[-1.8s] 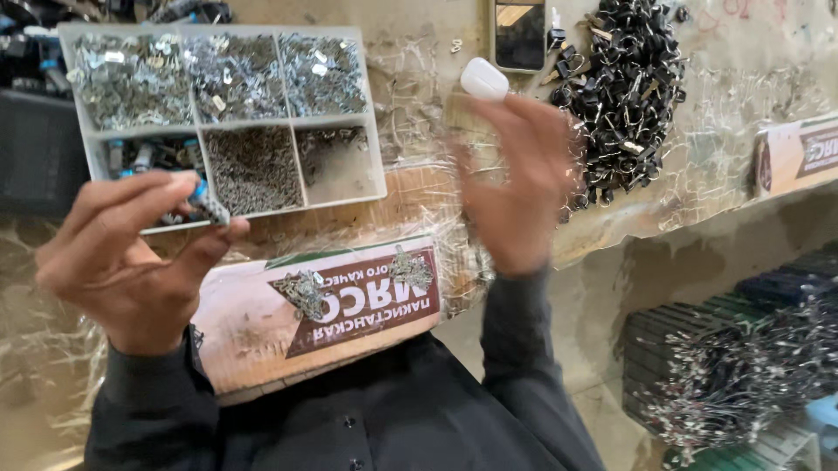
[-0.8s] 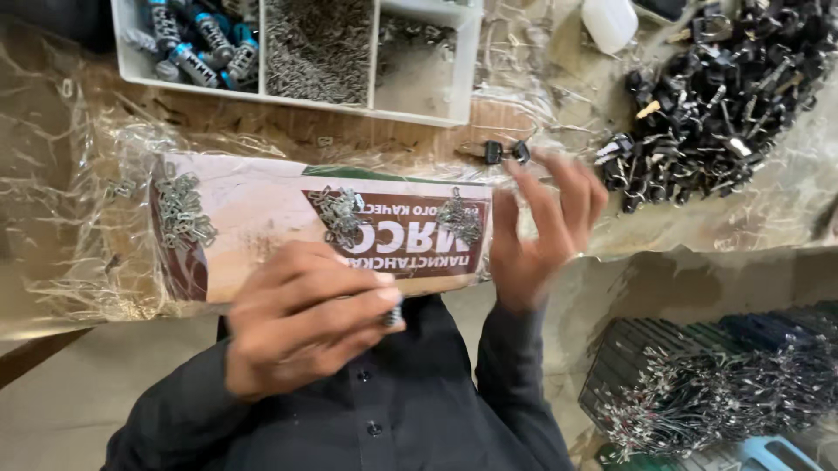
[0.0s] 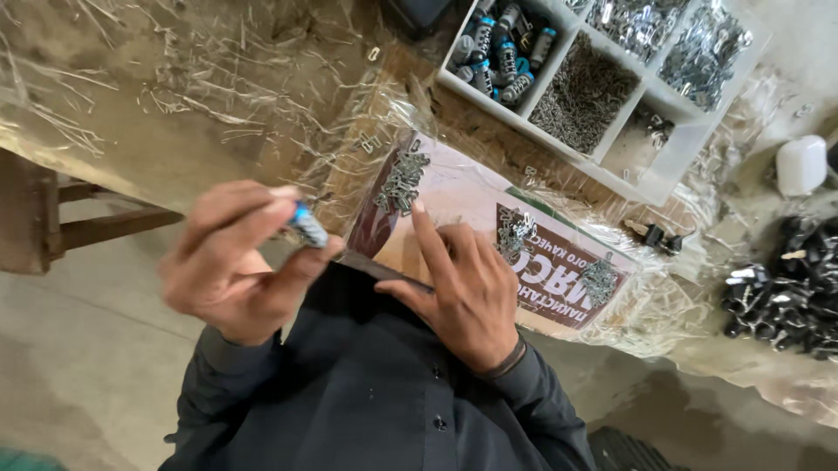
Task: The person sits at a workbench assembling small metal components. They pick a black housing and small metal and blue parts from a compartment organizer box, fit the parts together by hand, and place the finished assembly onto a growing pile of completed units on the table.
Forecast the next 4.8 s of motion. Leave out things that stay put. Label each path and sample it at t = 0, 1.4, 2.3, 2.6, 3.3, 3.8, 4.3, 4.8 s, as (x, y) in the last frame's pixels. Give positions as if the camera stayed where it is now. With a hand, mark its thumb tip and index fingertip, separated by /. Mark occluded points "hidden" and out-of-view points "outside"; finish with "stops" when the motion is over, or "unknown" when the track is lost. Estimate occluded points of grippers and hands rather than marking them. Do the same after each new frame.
metal lock cylinder with blue cap: (308, 226) (511, 309) (511, 305) (506, 302) (511, 302) (517, 306) (516, 305) (503, 307)
pair of black-headed keys on a ring: (657, 237) (657, 237) (654, 240) (652, 238) (667, 250) (666, 252) (621, 344) (551, 283)
left hand: (333, 241)/(283, 205) (494, 320)/(521, 287) (500, 320)/(522, 285) (495, 320)/(515, 283) (500, 319)/(519, 282) (505, 322)/(526, 288) (502, 321)/(527, 287) (492, 322)/(512, 290)
right hand: (383, 284)/(418, 210) (513, 306)/(524, 310) (640, 247)/(660, 232) (646, 238)/(658, 236) (649, 263)/(670, 260) (634, 264)/(666, 252) (614, 348)/(637, 336) (545, 284)/(557, 275)

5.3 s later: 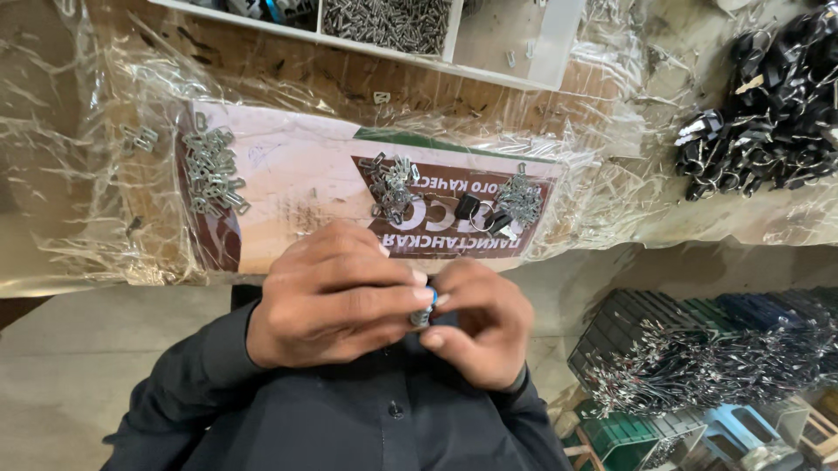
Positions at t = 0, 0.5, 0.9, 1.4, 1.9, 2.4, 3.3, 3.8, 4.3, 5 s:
metal lock cylinder with blue cap: (423, 310) (349, 269) (404, 288) (414, 291) (418, 290) (418, 292) (404, 284) (391, 299) (404, 284) (419, 274)
left hand: (410, 316)/(416, 287) (356, 290)/(330, 248) (396, 300)/(402, 266) (407, 306)/(410, 267) (413, 302)/(415, 269) (415, 303)/(419, 268) (402, 296)/(402, 268) (389, 311)/(383, 280) (403, 300)/(398, 270) (411, 291)/(416, 259)
right hand: (444, 333)/(450, 302) (386, 278)/(430, 211) (447, 295)/(457, 285) (430, 290)/(452, 290) (440, 282)/(452, 276) (433, 286)/(444, 278) (505, 349)/(523, 348) (536, 328)/(562, 334) (514, 196)/(527, 179) (565, 188)/(583, 182)

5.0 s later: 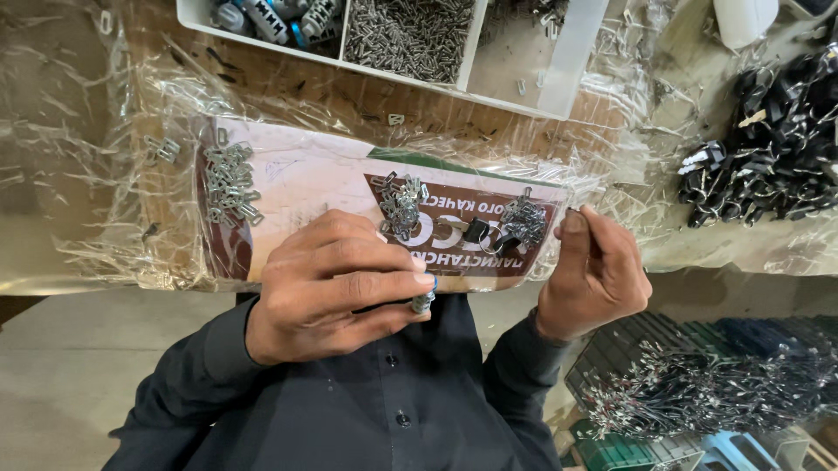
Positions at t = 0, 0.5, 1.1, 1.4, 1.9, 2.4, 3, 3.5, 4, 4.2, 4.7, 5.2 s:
metal lock cylinder with blue cap: (424, 294) (417, 295) (416, 299) (426, 307) (425, 305) (429, 285) (400, 294) (429, 320) (422, 314) (420, 316) (333, 315) (218, 310)
left hand: (416, 310)/(422, 279) (407, 307)/(414, 275) (409, 313)/(414, 282) (418, 323)/(425, 287) (417, 316)/(421, 284) (415, 302)/(431, 285) (397, 306)/(400, 283) (422, 323)/(430, 302) (411, 324)/(417, 294) (412, 321)/(419, 297) (332, 329)/(310, 302) (242, 322)/(178, 294)
right hand: (569, 213)/(587, 208) (480, 277)/(494, 269) (493, 300)/(515, 294) (446, 328)/(477, 331) (446, 311)/(457, 299) (436, 300)/(449, 293) (439, 304)/(476, 271) (458, 316)/(471, 309) (434, 332)/(450, 321) (428, 320)/(441, 311) (367, 307)/(364, 282) (308, 282)/(330, 229)

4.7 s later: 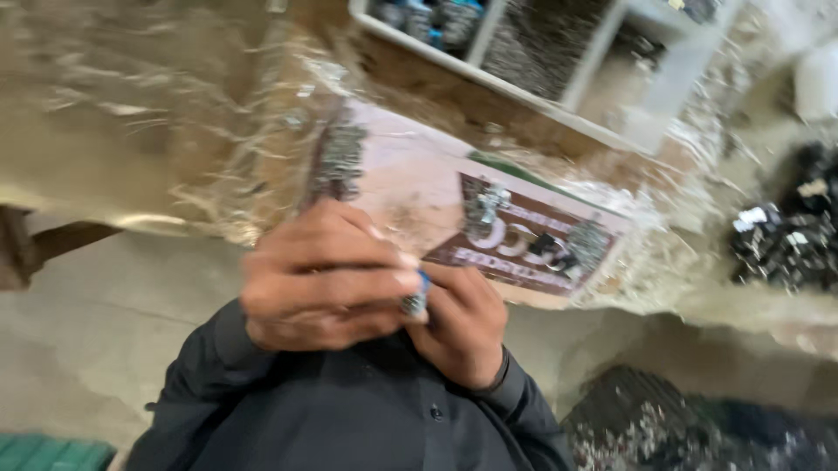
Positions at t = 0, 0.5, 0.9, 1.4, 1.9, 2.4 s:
metal lock cylinder with blue cap: (416, 296) (318, 270) (438, 294) (457, 296) (460, 299) (455, 306)
left hand: (408, 310)/(404, 278) (331, 288)/(294, 248) (428, 304)/(433, 274) (446, 310)/(461, 270) (446, 313)/(468, 276) (440, 318)/(462, 286)
right hand: (418, 303)/(423, 278) (370, 269)/(406, 221) (461, 290)/(475, 290) (457, 305)/(484, 307) (463, 299)/(482, 302) (470, 314)/(478, 298)

